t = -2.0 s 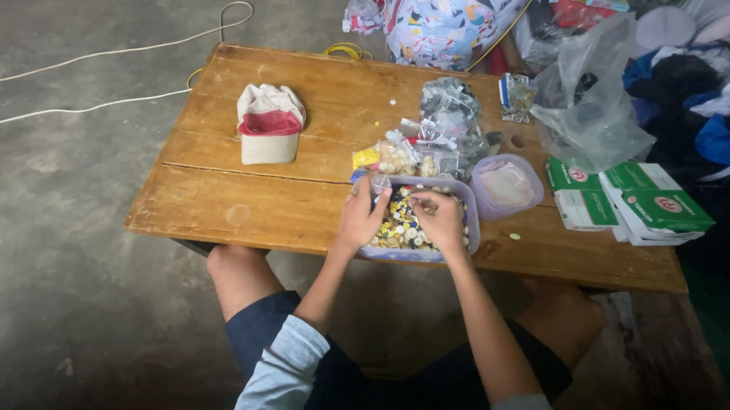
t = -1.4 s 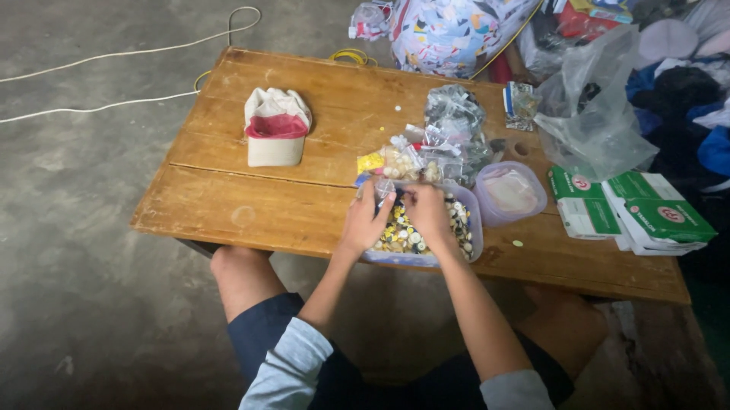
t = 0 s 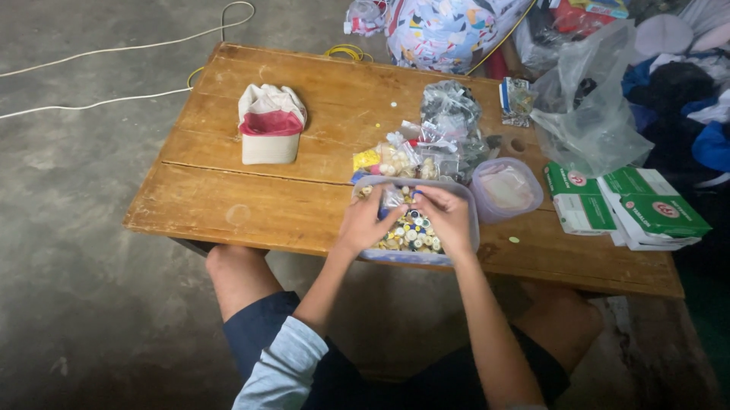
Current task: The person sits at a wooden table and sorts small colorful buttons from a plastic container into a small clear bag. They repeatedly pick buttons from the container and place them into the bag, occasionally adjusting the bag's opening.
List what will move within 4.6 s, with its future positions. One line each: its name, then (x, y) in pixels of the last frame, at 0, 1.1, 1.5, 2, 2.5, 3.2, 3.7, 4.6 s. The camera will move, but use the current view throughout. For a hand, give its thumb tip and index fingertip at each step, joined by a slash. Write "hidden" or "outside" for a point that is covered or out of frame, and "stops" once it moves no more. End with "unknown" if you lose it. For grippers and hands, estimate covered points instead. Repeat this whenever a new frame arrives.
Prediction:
small clear plastic bag: (390, 202) (395, 208) (388, 209) (385, 213) (387, 214) (389, 216) (389, 218) (386, 199)
blue button: (416, 198) (421, 208) (412, 212) (405, 211) (405, 213) (408, 211) hidden hidden
left hand: (413, 210)/(394, 191) (407, 224)/(403, 198) (405, 225)/(397, 203) (402, 215)/(406, 202) (402, 218)/(406, 206) (409, 223)/(410, 208) (404, 227)/(408, 204) (409, 208)/(389, 189)
right hand: (415, 196)/(418, 186) (423, 211)/(421, 200) (416, 215)/(414, 204) (408, 215)/(409, 204) (410, 219)/(411, 208) (409, 212)/(414, 203) (401, 220)/(395, 212) (415, 233)/(414, 222)

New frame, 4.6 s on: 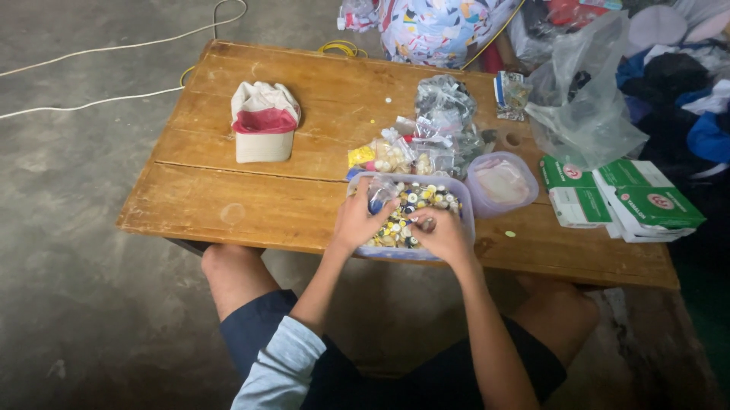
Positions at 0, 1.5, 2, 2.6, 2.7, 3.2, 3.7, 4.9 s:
small clear plastic bag: (380, 195) (383, 193) (397, 209) (400, 211) (399, 211) (402, 213) (400, 209) (380, 191)
left hand: (402, 203)/(383, 185) (401, 195)/(387, 192) (407, 220)/(405, 204) (406, 221)/(410, 207) (405, 222)/(408, 206) (407, 221)/(410, 208) (409, 222)/(405, 204) (395, 191)/(380, 185)
right hand: (410, 228)/(408, 218) (405, 227)/(399, 219) (412, 216)/(407, 209) (413, 215)/(407, 209) (414, 212)/(409, 207) (414, 211)/(409, 207) (424, 205)/(422, 201) (408, 219)/(409, 214)

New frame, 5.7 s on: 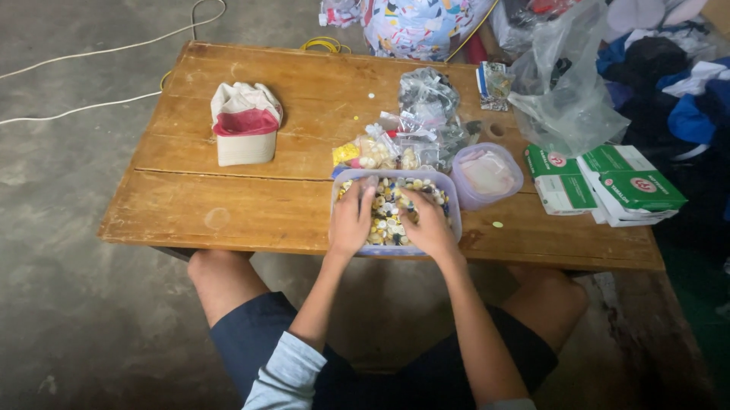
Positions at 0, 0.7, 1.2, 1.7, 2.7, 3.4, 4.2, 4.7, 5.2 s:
small clear plastic bag: (367, 186) (362, 184) (371, 194) (371, 193) (389, 192) (391, 204) (378, 195) (371, 165) (373, 151)
left hand: (373, 187)/(374, 183) (365, 186)/(358, 168) (388, 194)/(374, 185) (381, 195)/(375, 188) (396, 201)/(389, 182) (395, 215)/(394, 209) (382, 207)/(378, 195) (379, 170)/(374, 171) (380, 153)/(377, 150)
right hand: (403, 210)/(400, 186) (396, 219)/(403, 202) (405, 209)/(404, 202) (409, 205)/(412, 197) (401, 202)/(412, 214) (398, 225)/(405, 225) (402, 201)/(401, 201) (402, 196)/(394, 195) (388, 188)/(369, 186)

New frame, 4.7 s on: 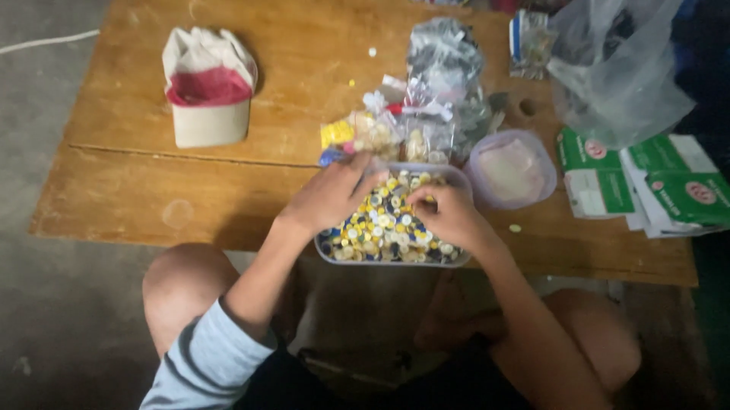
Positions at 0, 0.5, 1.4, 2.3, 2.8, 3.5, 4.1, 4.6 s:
small clear plastic bag: (375, 170) (379, 150) (409, 192) (408, 193) (411, 200) (413, 197) (408, 188) (419, 202)
left hand: (387, 182)/(379, 175) (390, 157)/(386, 146) (402, 217)/(404, 194) (411, 212)/(410, 195) (409, 218)/(410, 200) (415, 217)/(412, 196) (402, 206)/(403, 188) (411, 214)/(415, 198)
right hand: (414, 205)/(402, 200) (397, 204)/(371, 196) (433, 236)/(427, 224) (428, 210)/(419, 201) (432, 207)/(420, 201) (429, 213)/(421, 203) (430, 212)/(424, 205) (420, 221)/(427, 215)

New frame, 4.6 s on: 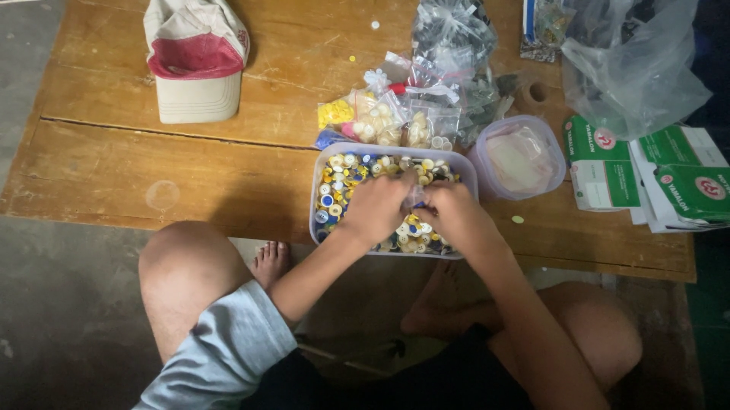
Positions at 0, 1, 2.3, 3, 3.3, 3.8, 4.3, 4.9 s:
small clear plastic bag: (413, 197) (389, 169) (382, 160) (393, 170) (400, 179) (401, 181) (400, 184) (377, 155)
blue button: (420, 205) (418, 185) (423, 176) (432, 164) (424, 171) (415, 178) (408, 186) hidden
left hand: (405, 210)/(409, 193) (416, 185)/(408, 175) (418, 169)/(404, 166) (431, 171)/(420, 170) (427, 198)/(416, 171) (426, 200)/(417, 166) (422, 203)/(419, 167) (400, 135)/(407, 160)
right hand: (414, 217)/(421, 211) (425, 190)/(418, 176) (424, 184)/(424, 172) (434, 169)/(434, 157) (429, 176)/(426, 160) (425, 181)/(418, 167) (420, 188)/(414, 174) (434, 195)/(424, 185)

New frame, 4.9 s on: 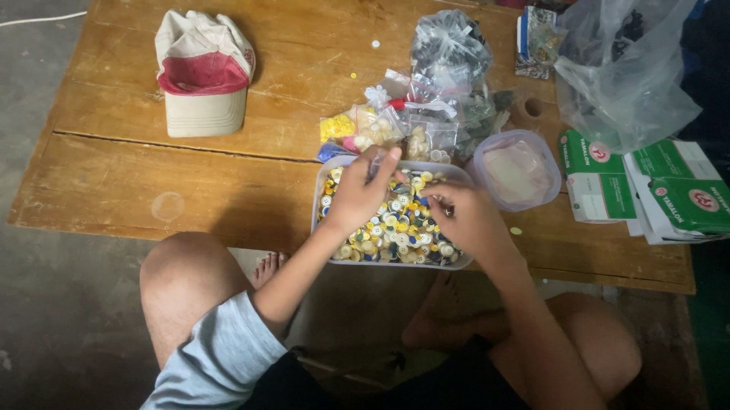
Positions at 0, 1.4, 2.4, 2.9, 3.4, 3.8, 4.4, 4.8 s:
small clear plastic bag: (378, 166) (405, 198) (390, 184) (389, 182) (398, 194) (396, 195) (394, 186) (395, 187)
blue button: (424, 202) (421, 203) (415, 188) (415, 188) (412, 184) (403, 190) stops
left hand: (400, 148)/(406, 172) (396, 208)/(406, 197) (411, 193)/(415, 185) (411, 196)/(414, 181) (424, 205)/(419, 188) (429, 204)/(416, 193) (418, 196)/(416, 173) (421, 194)/(420, 182)
right hand: (433, 205)/(423, 196) (419, 208)/(423, 203) (419, 195)/(413, 184) (414, 195)/(412, 182) (418, 185)/(407, 171) (411, 194)/(399, 181) (408, 198)/(397, 175) (408, 191)/(405, 176)

